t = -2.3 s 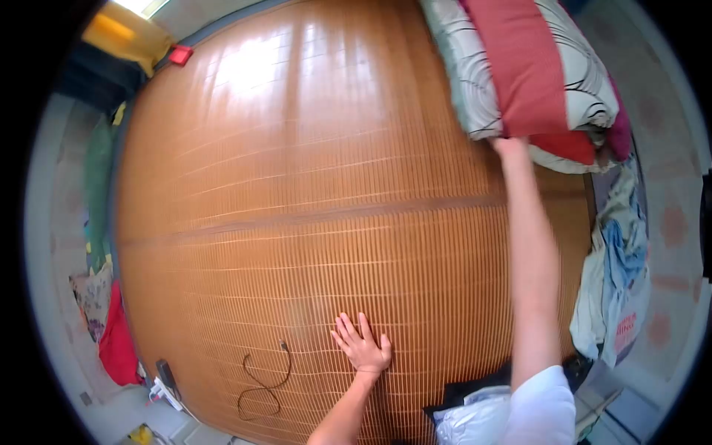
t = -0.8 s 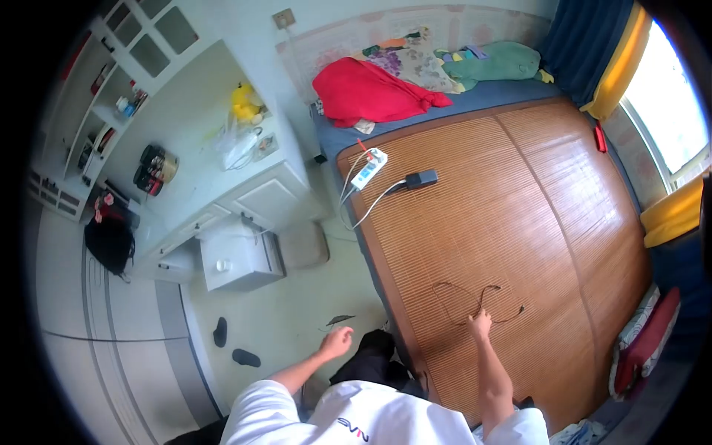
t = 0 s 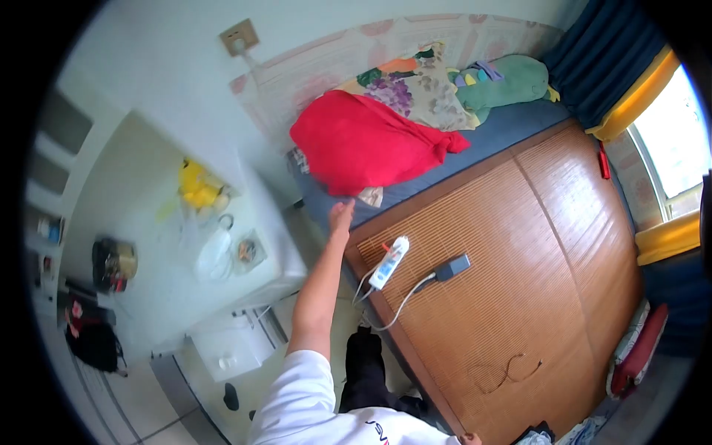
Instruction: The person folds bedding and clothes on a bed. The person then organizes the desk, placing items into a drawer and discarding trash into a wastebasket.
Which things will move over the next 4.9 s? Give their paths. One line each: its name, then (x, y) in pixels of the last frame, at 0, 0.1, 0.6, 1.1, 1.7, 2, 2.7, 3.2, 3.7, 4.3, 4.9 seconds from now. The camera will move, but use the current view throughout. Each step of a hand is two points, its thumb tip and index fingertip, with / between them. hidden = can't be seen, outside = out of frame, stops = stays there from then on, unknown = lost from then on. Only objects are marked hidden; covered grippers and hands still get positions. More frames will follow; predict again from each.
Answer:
red pillow towel: (365, 142) (367, 143) (378, 128) (566, 120) (537, 336) (493, 346) (540, 383) (601, 367) (602, 375) (548, 376) (545, 386)
floral pillow: (414, 91) (414, 91) (423, 84) (584, 194) (618, 405) (601, 440) (601, 440) (601, 440) (601, 440) (601, 440) hidden
left hand: (353, 200)/(348, 200) (357, 181)/(350, 184) (373, 133)/(361, 131) (631, 146)/(620, 114) (541, 306)/(544, 305) (447, 303)/(441, 288) (542, 327)/(546, 325) (625, 245)/(623, 241) (555, 317)/(571, 314) (473, 346)/(490, 342) (460, 368)/(476, 362)
right hand: (462, 434)/(465, 433) (455, 438)/(458, 439) (441, 422)/(440, 420) (460, 394)/(459, 390) (511, 408)/(511, 403) (508, 413)/(516, 413) (562, 442)/(570, 437) (636, 417)/(638, 414) (597, 433)/(601, 429) (544, 432)/(547, 428) outside/(539, 440)

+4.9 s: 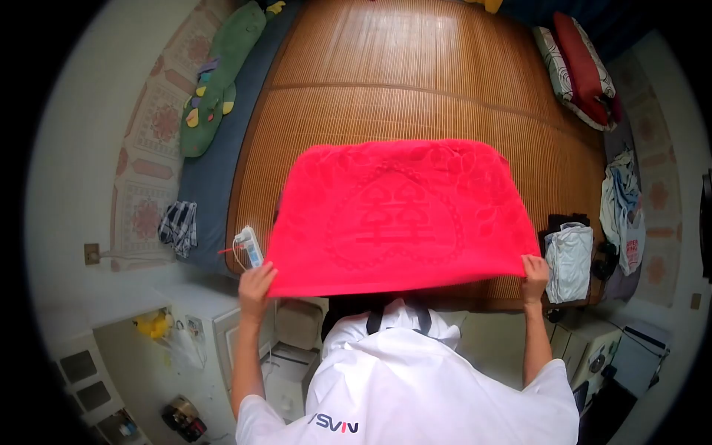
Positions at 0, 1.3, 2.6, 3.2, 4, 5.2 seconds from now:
red pillow towel: (398, 218) (329, 181) (155, 181) (153, 171) (130, 207) (130, 207)
floral pillow: hidden hidden (198, 243) (194, 216) (192, 167) hidden
plaid garment: (178, 227) (178, 227) (167, 228) (160, 315) (185, 250) (429, 354)
left hand: (269, 284)/(274, 269) (221, 233)/(219, 221) (172, 233)/(169, 231) (165, 333)/(166, 333) (174, 265)/(180, 255) (372, 262)/(406, 293)
right hand: (527, 267)/(526, 255) (453, 118)/(456, 110) (176, 107)/(191, 97) (90, 150)/(98, 142) (215, 206)/(222, 202) (473, 370)/(488, 338)

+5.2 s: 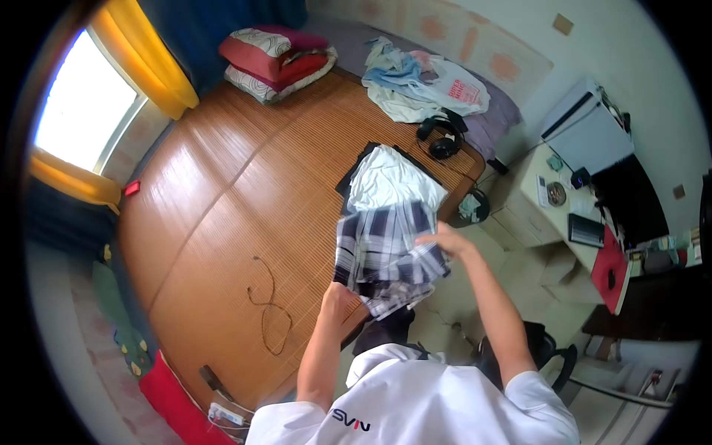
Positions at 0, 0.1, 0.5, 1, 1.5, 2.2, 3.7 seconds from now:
plaid garment: (389, 256) (390, 222) (391, 180) (398, 180) (395, 194) (390, 199) (338, 157)
stack of folded white and black clothes: (389, 180) (389, 180) (389, 180) (389, 180) (378, 153) (372, 161) (332, 140)
blue and cream floral sheet: (398, 80) (398, 80) (398, 80) (398, 80) (398, 80) (398, 80) (396, 60)
left hand: (332, 251)/(360, 250) (331, 226)/(360, 222) (367, 218)/(362, 218) (393, 190)/(377, 181) (377, 205)/(380, 211) (369, 211)/(372, 225) (329, 163)/(314, 163)
right hand: (418, 243)/(413, 227) (420, 208)/(413, 194) (406, 157)/(410, 141) (399, 185)/(399, 165) (406, 176)/(413, 170) (406, 173)/(412, 188) (405, 101)/(406, 97)

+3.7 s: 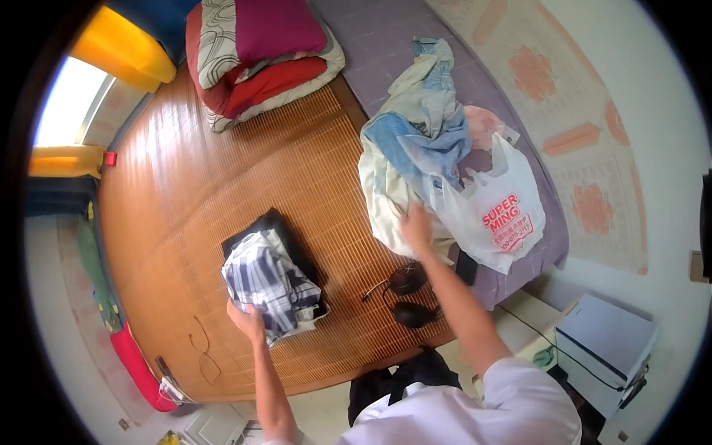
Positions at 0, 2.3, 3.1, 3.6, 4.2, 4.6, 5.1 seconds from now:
stack of folded white and black clothes: (270, 247) (293, 290) stops
blue and cream floral sheet: (414, 150) (109, 431) (201, 370) (196, 361) (224, 385) (214, 417) (174, 369)

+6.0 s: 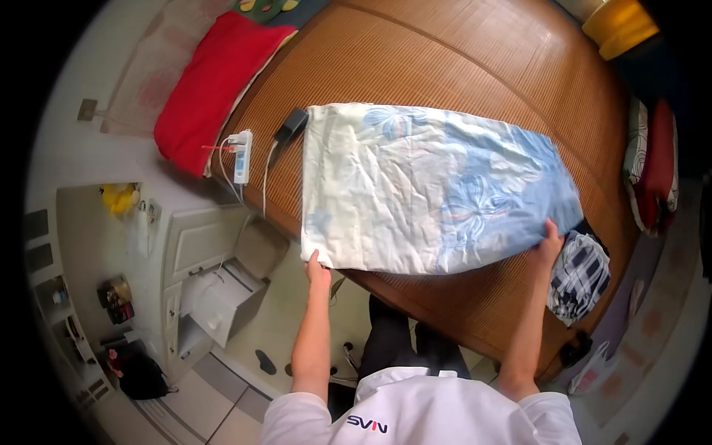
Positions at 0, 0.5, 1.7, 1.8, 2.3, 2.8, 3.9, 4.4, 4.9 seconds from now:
stack of folded white and black clothes: (586, 236) (586, 236) (586, 236) (586, 236) (586, 236) (594, 250) (583, 243) (582, 252) (595, 255)
blue and cream floral sheet: (434, 189) (358, 187) (520, 218) (504, 239) (449, 235) (498, 239) stops
pink plastic bag: (635, 298) (635, 298) (635, 298) (635, 298) (635, 298) (635, 298) (635, 298) (632, 309) (593, 345)
left hand: (315, 249)/(314, 245) (299, 255)/(315, 245) (400, 217)/(404, 187) (401, 265)/(404, 242) (377, 268)/(366, 261) (571, 288)/(561, 265) (561, 268)/(552, 267) (557, 269)/(549, 271) (562, 271)/(557, 274)
right hand: (546, 222)/(546, 213) (313, 263)/(305, 243) (612, 321)/(605, 299) (563, 345)/(559, 327) (477, 330)/(476, 331) (594, 297)/(601, 300) (603, 296)/(596, 290) (627, 318)/(631, 315) (609, 332)/(604, 329)

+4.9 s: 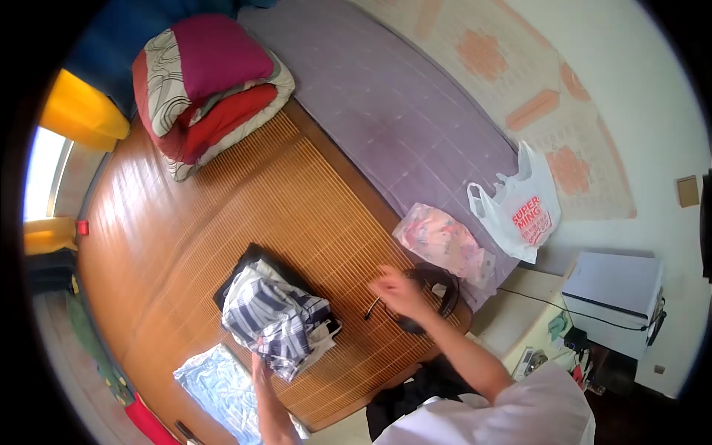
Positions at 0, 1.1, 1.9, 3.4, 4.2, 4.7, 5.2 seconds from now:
plaid garment: (276, 319) (414, 86) (425, 89) (419, 102) (419, 102) hidden hidden
stack of folded white and black clothes: (254, 276) (382, 50) (399, 110) (394, 106) (394, 106) hidden hidden
blue and cream floral sheet: (222, 392) (222, 392) (222, 392) (244, 440) (503, 65) (426, 101) (426, 101)
left hand: (260, 338)/(269, 337) (358, 88)/(343, 77) (331, 282)/(307, 274) outside outside (317, 107)/(315, 109) (322, 359)/(321, 360)
right hand: (373, 285)/(382, 267) (453, 111)/(440, 109) (455, 104)/(449, 105) (235, 417)/(234, 403) (634, 157)/(623, 145) (428, 211)/(427, 211) (451, 207)/(450, 206)

